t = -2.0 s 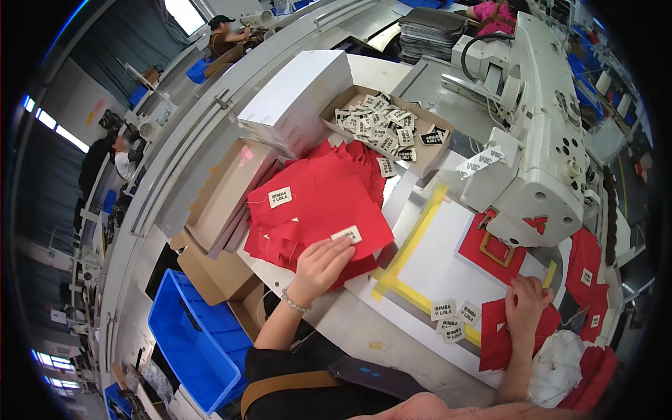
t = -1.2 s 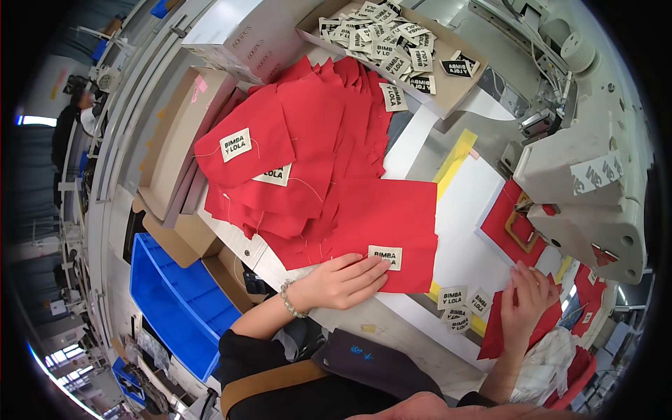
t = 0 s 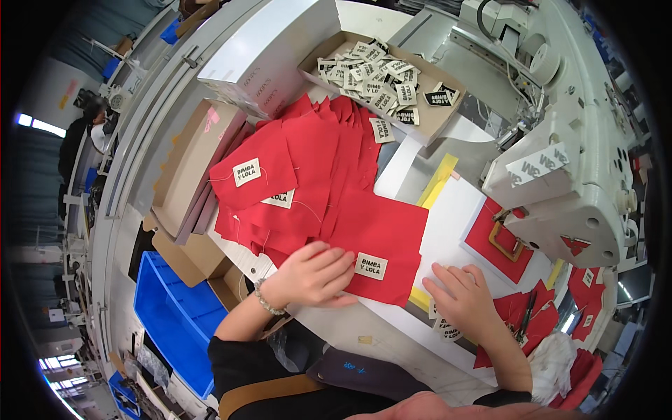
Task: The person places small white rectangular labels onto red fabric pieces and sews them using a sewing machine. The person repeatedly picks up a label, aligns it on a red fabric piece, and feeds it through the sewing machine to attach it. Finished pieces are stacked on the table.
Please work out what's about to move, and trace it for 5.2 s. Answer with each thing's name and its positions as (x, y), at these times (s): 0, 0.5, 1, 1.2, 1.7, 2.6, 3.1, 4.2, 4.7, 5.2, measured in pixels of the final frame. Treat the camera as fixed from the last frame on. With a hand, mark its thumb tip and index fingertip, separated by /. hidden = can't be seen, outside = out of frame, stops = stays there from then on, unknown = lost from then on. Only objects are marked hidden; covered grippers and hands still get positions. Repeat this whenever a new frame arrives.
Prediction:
white BIMBA Y LOLA label: (382, 130) (435, 200) (484, 285) (493, 295) (495, 290) (491, 284) (490, 263) (505, 240) stops
left hand: (353, 278)/(349, 264) (374, 142)/(377, 134) (467, 304)/(474, 305) (478, 303)/(489, 293) (482, 270)/(494, 256) (482, 262)/(484, 264) (478, 242)/(486, 238) (470, 266)/(493, 245) (464, 266)/(475, 249) (480, 273)/(499, 243)
right hand: (440, 296)/(431, 280) (463, 312)/(460, 298) (479, 292)/(470, 278) (483, 296)/(474, 289) (489, 301)/(489, 291) (491, 292)/(494, 274) (497, 265)/(497, 255) (508, 237)/(510, 238) stops

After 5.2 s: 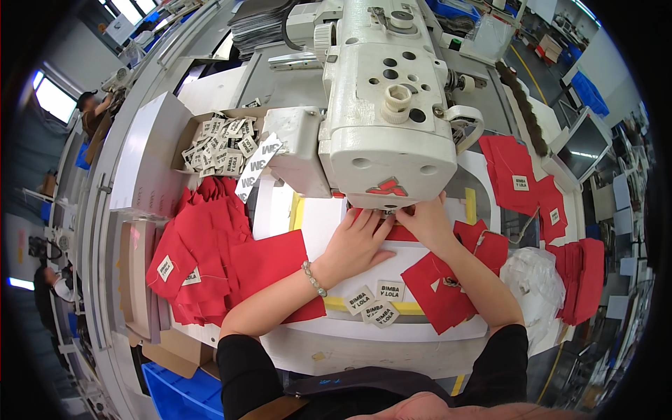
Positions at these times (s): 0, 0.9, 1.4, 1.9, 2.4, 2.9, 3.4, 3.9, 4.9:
white BIMBA Y LOLA label: hidden hidden hidden hidden hidden hidden (238, 128) (353, 273) (392, 257)
left hand: (391, 252)/(391, 217) (398, 263)/(401, 235) (386, 270)/(395, 254) (381, 251)/(383, 241) (365, 268)/(369, 262) (274, 160)/(270, 155) (275, 135)/(277, 133) (351, 260)/(363, 249) (388, 246)/(400, 233)
right hand: (397, 210)/(400, 206) (412, 233)/(406, 221) (405, 222)/(400, 210) (403, 211)/(402, 203) (390, 270)/(388, 258) (388, 284)/(379, 272) (386, 293)/(378, 282) (366, 275)/(363, 267) (405, 255)/(406, 239)

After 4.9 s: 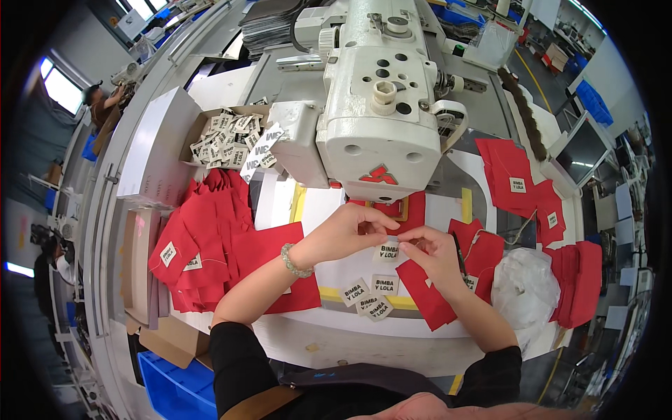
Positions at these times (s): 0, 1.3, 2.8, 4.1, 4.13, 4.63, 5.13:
white BIMBA Y LOLA label: (387, 251) (395, 244) (390, 211) (389, 208) (389, 207) (394, 209) hidden
left hand: (384, 239)/(396, 227) (380, 249)/(388, 217) (372, 245)/(381, 211) (370, 247)/(377, 213) (374, 249)/(382, 216) (386, 254)/(393, 219) (390, 256)/(396, 218)
right hand: (400, 250)/(402, 235) (407, 238)/(412, 219) (401, 207)/(399, 206) (399, 206)/(400, 200) (399, 205)/(400, 199) (412, 210)/(408, 201) (408, 218)/(405, 212)

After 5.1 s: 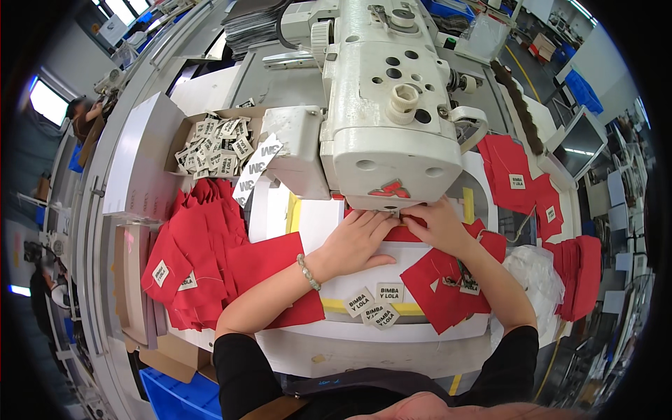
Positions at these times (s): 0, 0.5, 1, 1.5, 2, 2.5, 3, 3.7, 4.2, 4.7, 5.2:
black thread snips: hidden hidden hidden hidden hidden (462, 265) (462, 265) (462, 265) (456, 238) (425, 220) (411, 220)
right hand: (408, 221)/(405, 214) (410, 226)/(407, 218) (411, 232)/(409, 217) (404, 241)/(402, 224) (406, 219)/(404, 209) (390, 199)/(397, 197) (390, 199)/(391, 196) (439, 231)/(451, 226) (460, 244)/(463, 238) (421, 226)/(424, 213) (408, 227)/(413, 221)

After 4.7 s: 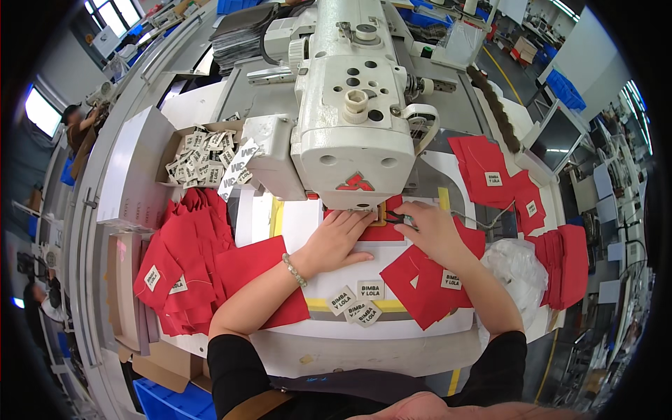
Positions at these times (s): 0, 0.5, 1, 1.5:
black thread snips: (401, 219) (388, 221) (395, 226) (388, 208)
right hand: (398, 226)/(400, 214) (387, 228)/(391, 222) (391, 230)/(393, 224) (389, 212)/(390, 209)

